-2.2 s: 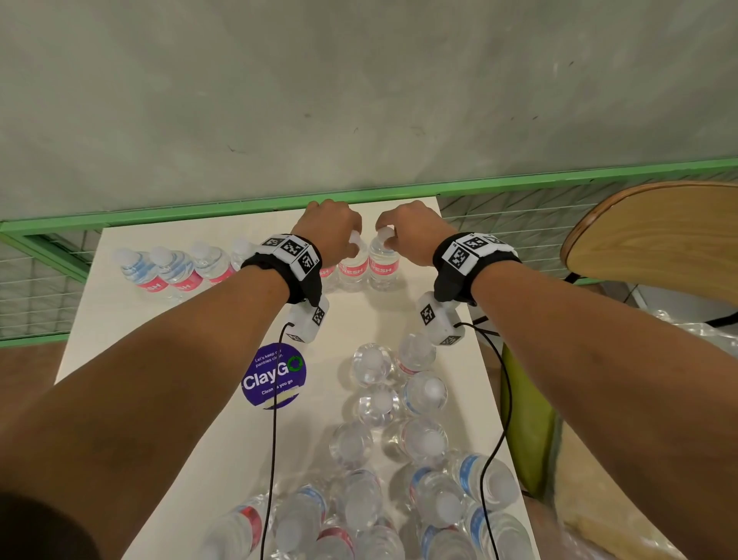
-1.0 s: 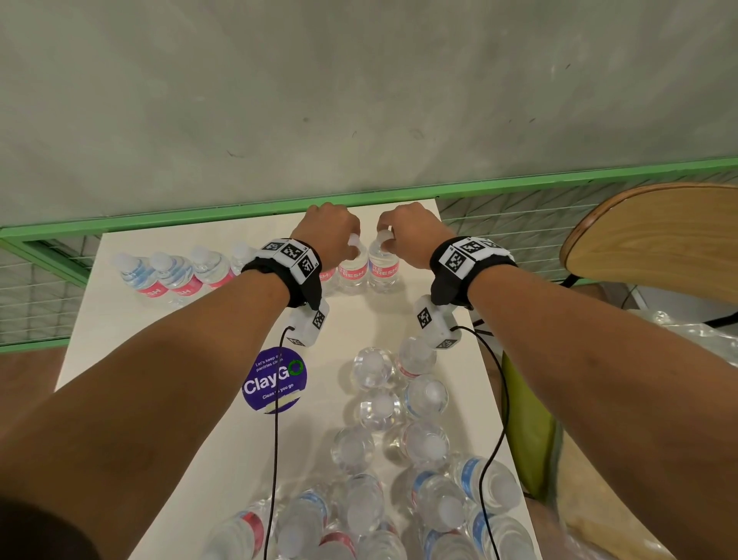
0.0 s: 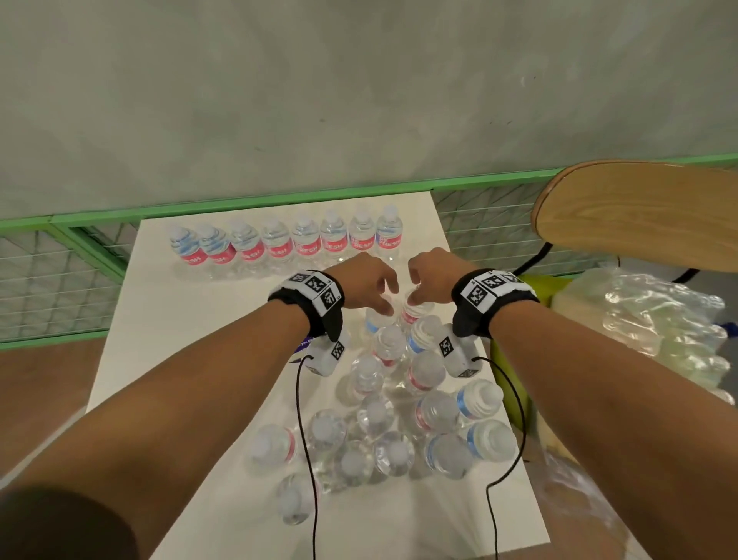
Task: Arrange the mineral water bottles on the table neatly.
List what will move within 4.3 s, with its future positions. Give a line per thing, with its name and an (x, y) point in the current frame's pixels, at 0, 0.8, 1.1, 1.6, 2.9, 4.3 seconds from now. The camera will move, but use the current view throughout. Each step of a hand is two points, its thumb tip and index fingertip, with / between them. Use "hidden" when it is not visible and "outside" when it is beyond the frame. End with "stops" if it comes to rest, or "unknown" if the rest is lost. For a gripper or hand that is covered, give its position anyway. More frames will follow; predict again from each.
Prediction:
clear water bottle with pink and blue label: (377, 322) (300, 288) (204, 293) (183, 287) (179, 279) (173, 284)
clear water bottle with pink and blue label: (416, 313) (345, 277) (255, 276) (214, 279) stops
left hand: (392, 310)/(395, 291) (289, 274)/(288, 264) (187, 277)/(185, 269) (159, 271)/(164, 264) (169, 265)/(164, 250) (167, 258)/(159, 239)
right hand: (410, 301)/(419, 282) (332, 263)/(340, 244) (232, 257)/(244, 242) (188, 260)/(198, 244) (187, 255)/(201, 240) (194, 252)/(219, 243)

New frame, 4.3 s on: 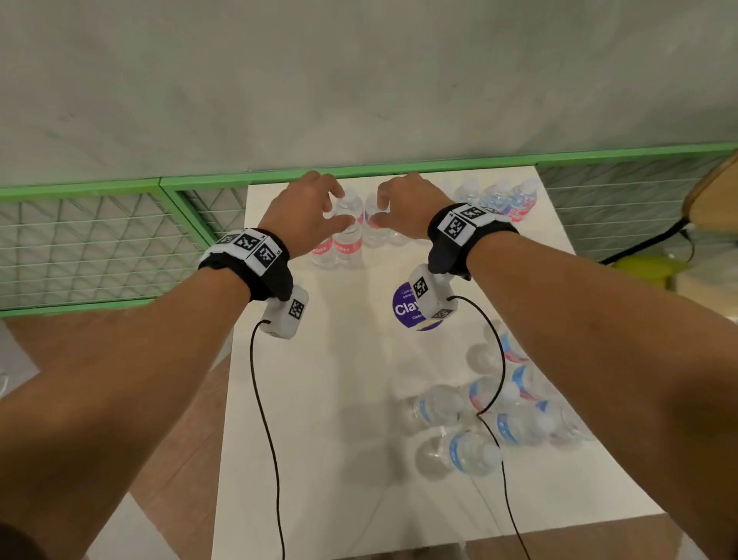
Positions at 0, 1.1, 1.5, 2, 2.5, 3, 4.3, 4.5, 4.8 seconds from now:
clear water bottle with pink and blue label: (439, 406) (441, 411) (430, 355) (393, 248) (384, 241) stops
clear water bottle with pink and blue label: (490, 395) (492, 403) (477, 347) (424, 245) (408, 239) stops
left hand: (352, 219)/(339, 200) (456, 417)/(454, 397) (436, 350)/(434, 339) (397, 234)/(399, 225) (383, 224)/(391, 214) (383, 219)/(384, 205) (382, 223)/(380, 203) (397, 214)/(391, 185) (496, 222)/(483, 206)
right hand: (372, 214)/(389, 207) (515, 404)/(511, 383) (489, 343)/(491, 321) (429, 230)/(432, 215) (414, 220)/(413, 208) (410, 217)/(413, 205) (406, 220)/(416, 199) (436, 206)/(447, 191) (526, 239)/(538, 240)

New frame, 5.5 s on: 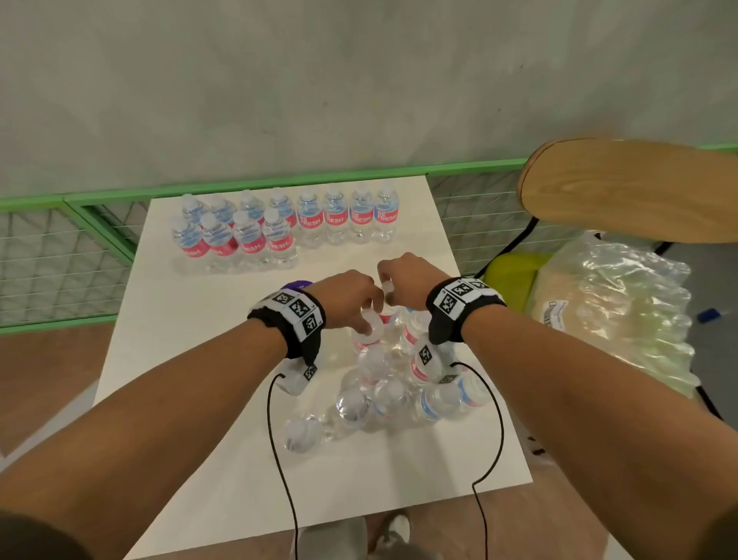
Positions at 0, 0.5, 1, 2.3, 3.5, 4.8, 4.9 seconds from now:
clear water bottle with pink and blue label: (368, 330) (342, 283) (308, 234) (304, 231) (304, 230) (314, 231) (314, 231)
clear water bottle with pink and blue label: (394, 314) (368, 268) (335, 233) (330, 229) (330, 228) (340, 229) (340, 229)
left hand: (370, 329)/(377, 310) (336, 274)/(338, 267) (309, 223)/(308, 214) (306, 217)/(307, 204) (305, 217)/(307, 206) (426, 306)/(421, 286) (434, 324)/(430, 298)
right hand: (389, 299)/(389, 284) (374, 256)/(374, 245) (340, 225)/(338, 213) (333, 210)/(326, 203) (332, 211)/(328, 203) (430, 278)/(424, 264) (432, 286)/(423, 269)

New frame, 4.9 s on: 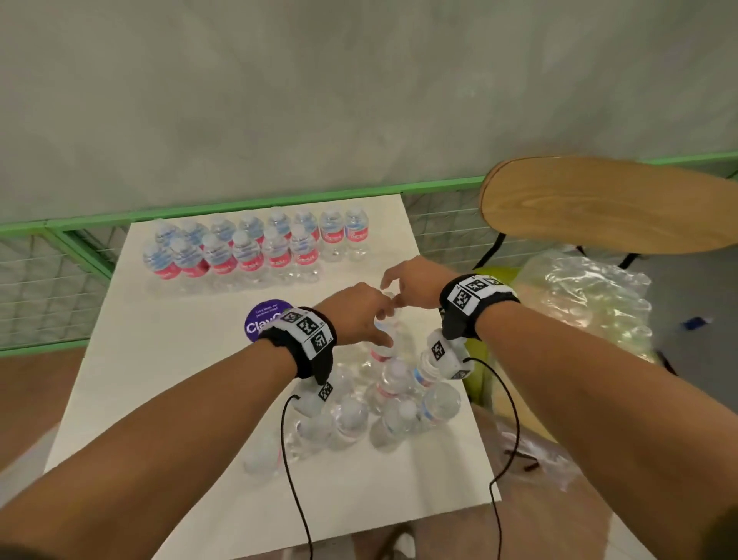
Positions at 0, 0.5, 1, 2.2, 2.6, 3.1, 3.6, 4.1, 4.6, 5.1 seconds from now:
clear water bottle with pink and blue label: (382, 344) (380, 347) (329, 264) (329, 248) stops
clear water bottle with pink and blue label: (389, 312) (390, 314) (363, 252) (352, 243) stops
left hand: (391, 341)/(389, 315) (378, 338)/(376, 329) (334, 253)/(330, 242) (340, 231)/(325, 222) (332, 237)/(337, 225) (335, 235)/(333, 223) (334, 232)/(334, 221) (334, 233)/(334, 222) (337, 235)/(336, 215) (337, 249)/(331, 238)
right hand: (392, 303)/(385, 287) (391, 306)/(386, 295) (370, 243)/(366, 233) (353, 231)/(357, 221) (356, 232)/(357, 220) (353, 231)/(360, 220) (354, 231)/(359, 221) (353, 232)/(361, 222) (350, 232)/(361, 214) (355, 248)/(371, 243)

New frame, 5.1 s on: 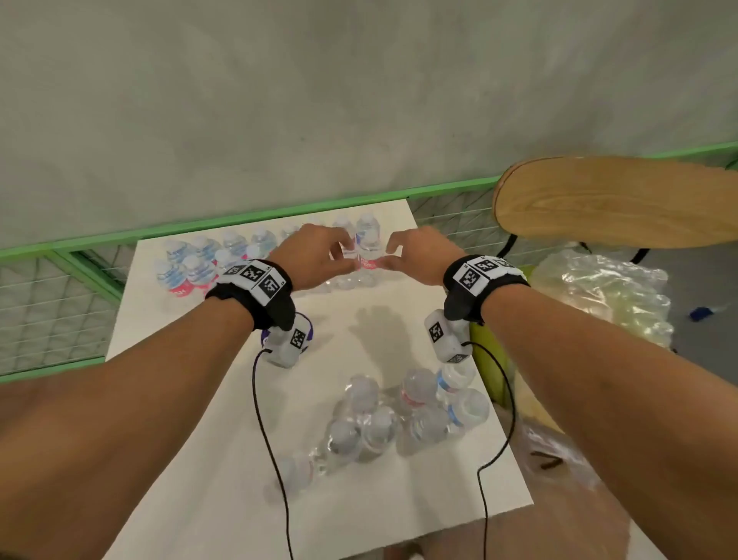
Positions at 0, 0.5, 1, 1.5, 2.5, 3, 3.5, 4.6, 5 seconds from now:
clear water bottle with pink and blue label: (361, 395) (361, 395) (357, 395) (251, 357) (186, 312) (186, 313) (188, 314) (190, 312) (180, 288)
clear water bottle with pink and blue label: (419, 388) (419, 388) (412, 390) (309, 340) (196, 308) (196, 308) (194, 308) (190, 308) (196, 310)
left hand: (358, 262)/(350, 251) (379, 399)/(374, 372) (359, 396)/(355, 379) (233, 346)/(233, 334) (154, 297)/(161, 284) (154, 298)/(156, 286) (154, 297)/(156, 285) (153, 299)/(157, 283) (150, 294)/(140, 267)
right hand: (376, 260)/(389, 254) (410, 390)/(414, 364) (417, 388)/(419, 368) (307, 327)/(308, 312) (186, 293)/(184, 280) (185, 292)/(187, 278) (174, 288)/(191, 275) (170, 290)/(193, 278) (171, 287)/(195, 268)

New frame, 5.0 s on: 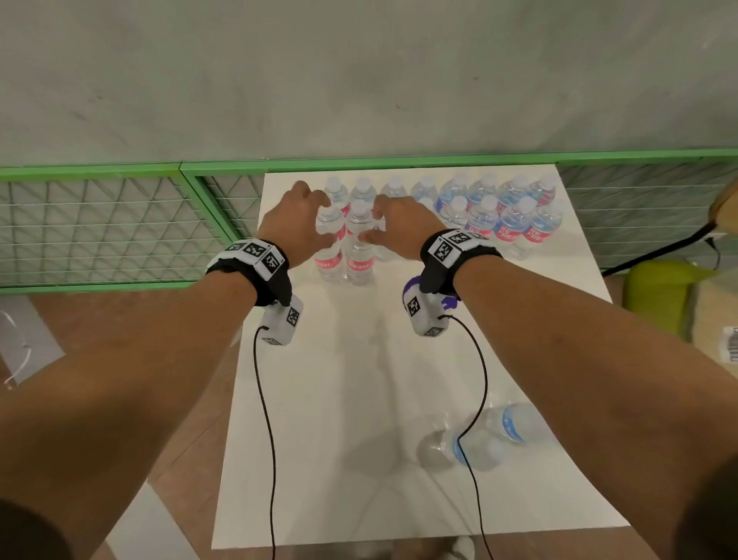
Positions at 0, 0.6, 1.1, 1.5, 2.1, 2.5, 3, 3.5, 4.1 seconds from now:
clear water bottle with pink and blue label: (474, 449) (474, 449) (475, 452) (456, 397) (403, 265) (394, 258) stops
clear water bottle with pink and blue label: (518, 423) (518, 423) (524, 426) (506, 373) (432, 268) (421, 255) stops
left hand: (336, 237)/(325, 206) (505, 411)/(483, 376) (504, 468)/(501, 451) (468, 398)/(469, 386) (406, 253)/(411, 240) (396, 243)/(404, 231) (397, 241)/(407, 227) (402, 239)/(403, 225) (396, 238)/(406, 227)
right hand: (362, 235)/(380, 216) (516, 389)/(525, 367) (560, 438)/(555, 416) (528, 379)/(532, 355) (440, 246)/(446, 231) (425, 239)/(432, 224) (423, 232)/(433, 220) (428, 231)/(431, 222) (421, 233)/(433, 222)

